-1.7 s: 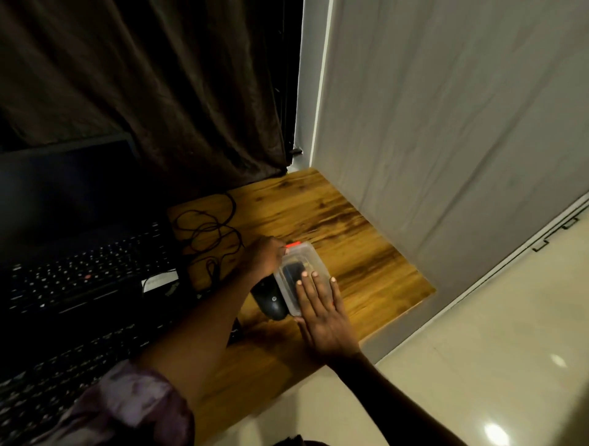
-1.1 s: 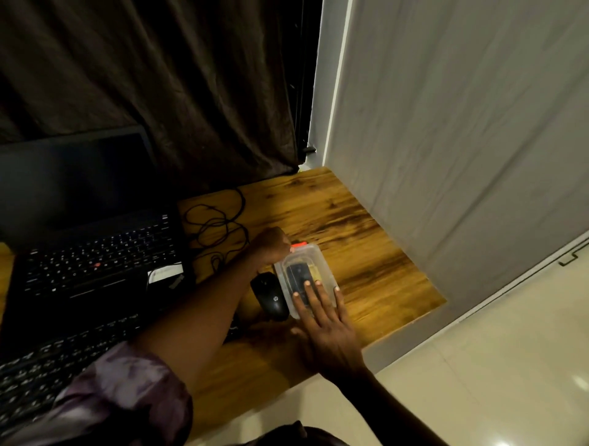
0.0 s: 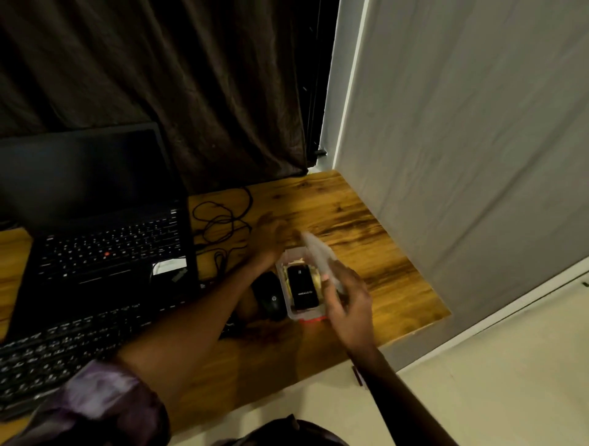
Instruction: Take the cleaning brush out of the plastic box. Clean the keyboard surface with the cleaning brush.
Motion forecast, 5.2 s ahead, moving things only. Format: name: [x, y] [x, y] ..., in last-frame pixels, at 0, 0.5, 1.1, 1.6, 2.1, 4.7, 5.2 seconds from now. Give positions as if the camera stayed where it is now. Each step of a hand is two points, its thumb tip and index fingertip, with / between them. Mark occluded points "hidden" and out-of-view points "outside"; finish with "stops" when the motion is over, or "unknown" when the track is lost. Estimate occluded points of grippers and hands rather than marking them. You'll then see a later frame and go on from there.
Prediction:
small black cleaning brush: [302, 286] [303, 292] [306, 288] [284, 254] [200, 289] outside outside
clear plastic box lid: [324, 262] [351, 273] [353, 285] [362, 282] stops
left hand: [287, 235]/[287, 226] [319, 276]/[309, 260] [320, 295]/[308, 259] [297, 261]/[283, 236] [197, 305]/[188, 262] unknown
right hand: [326, 278]/[328, 261] [378, 282]/[365, 281] [370, 281]/[381, 279] [302, 260]/[308, 245] [199, 288]/[193, 279] outside outside

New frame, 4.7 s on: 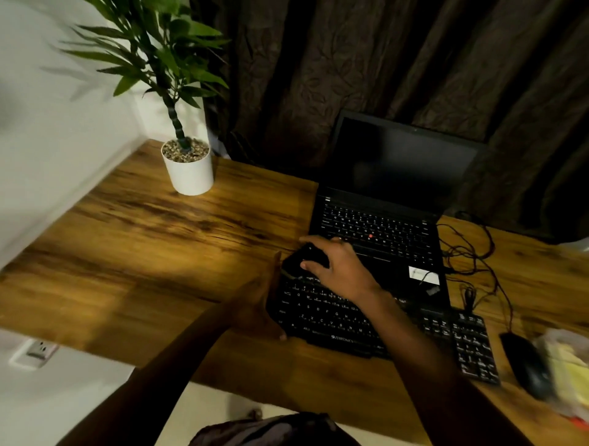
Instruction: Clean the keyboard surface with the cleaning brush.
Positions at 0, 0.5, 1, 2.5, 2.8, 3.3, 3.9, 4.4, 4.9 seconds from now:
small black cleaning brush: [302, 261] [308, 262] [308, 262] [336, 265] [359, 267] [369, 269] [395, 277] [404, 278] [404, 281]
right hand: [303, 263]/[298, 236] [308, 262]/[306, 228] [309, 261]/[308, 225] [328, 268]/[328, 242] [355, 269]/[356, 244] [368, 273]/[366, 249] [394, 280]/[392, 258] [404, 281]/[401, 259] [405, 283]/[403, 261]

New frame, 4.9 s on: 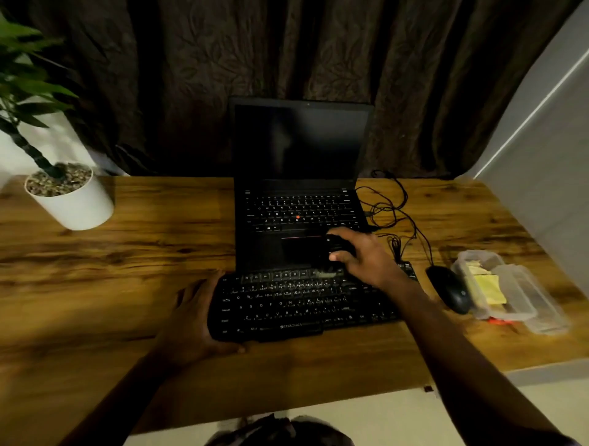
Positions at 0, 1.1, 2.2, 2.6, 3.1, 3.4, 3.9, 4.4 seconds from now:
small black cleaning brush: [332, 252] [327, 253] [296, 253] [296, 253] [283, 254] [265, 254] [244, 259] [234, 261]
left hand: [245, 350]/[220, 268] [247, 352]/[221, 269] [234, 353]/[210, 258] [234, 353]/[210, 259] [233, 353]/[210, 259] [233, 350]/[210, 259] [234, 350]/[210, 258] [230, 350]/[204, 257]
right hand: [334, 254]/[327, 234] [326, 258]/[323, 238] [296, 257]/[291, 239] [294, 258]/[291, 237] [283, 258]/[278, 237] [264, 259]/[262, 237] [243, 262]/[240, 242] [232, 266]/[229, 244]

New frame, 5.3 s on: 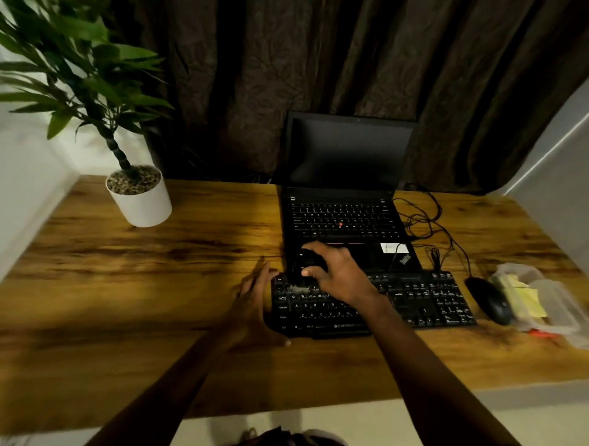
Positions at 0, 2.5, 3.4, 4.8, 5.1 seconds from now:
small black cleaning brush: [306, 267] [350, 269] [358, 267] [405, 266] [405, 265]
left hand: [295, 344]/[267, 256] [296, 351]/[276, 259] [295, 349]/[275, 260] [304, 340]/[278, 269] [304, 340]/[279, 269]
right hand: [304, 270]/[301, 248] [353, 273]/[345, 252] [360, 271]/[353, 251] [404, 270]/[399, 250] [408, 268]/[401, 248]

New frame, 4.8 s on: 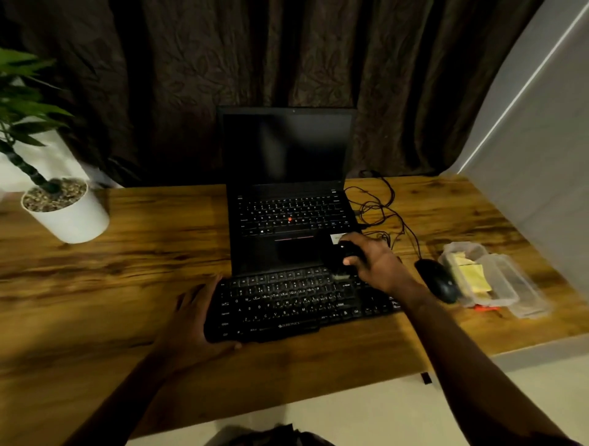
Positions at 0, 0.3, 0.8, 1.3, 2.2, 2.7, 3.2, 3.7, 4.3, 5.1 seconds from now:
small black cleaning brush: [345, 257] [346, 255] [341, 256] [317, 259] [304, 264] [297, 264] [283, 264] [264, 269] [267, 270] [219, 286]
right hand: [345, 261]/[338, 241] [349, 258]/[341, 239] [345, 257]/[336, 239] [320, 262]/[311, 242] [305, 267]/[296, 245] [297, 267]/[289, 245] [283, 266]/[274, 243] [264, 271]/[256, 250] [267, 273]/[260, 249] [220, 285]/[213, 266]

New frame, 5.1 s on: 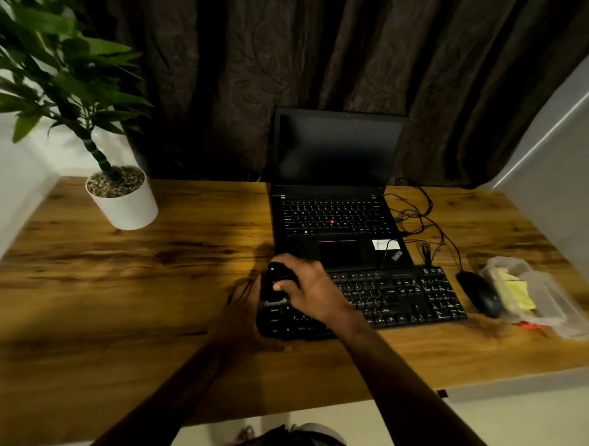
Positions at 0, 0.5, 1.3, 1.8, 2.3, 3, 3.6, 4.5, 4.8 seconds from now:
small black cleaning brush: [277, 282] [283, 283] [326, 279] [339, 279] [352, 281] [354, 279] [354, 281] [378, 280] [382, 279]
right hand: [278, 282]/[271, 262] [283, 284]/[278, 263] [326, 283]/[318, 258] [341, 281]/[334, 259] [353, 284]/[348, 263] [354, 280]/[350, 261] [357, 284]/[349, 265] [379, 282]/[371, 263] [384, 280]/[375, 259]

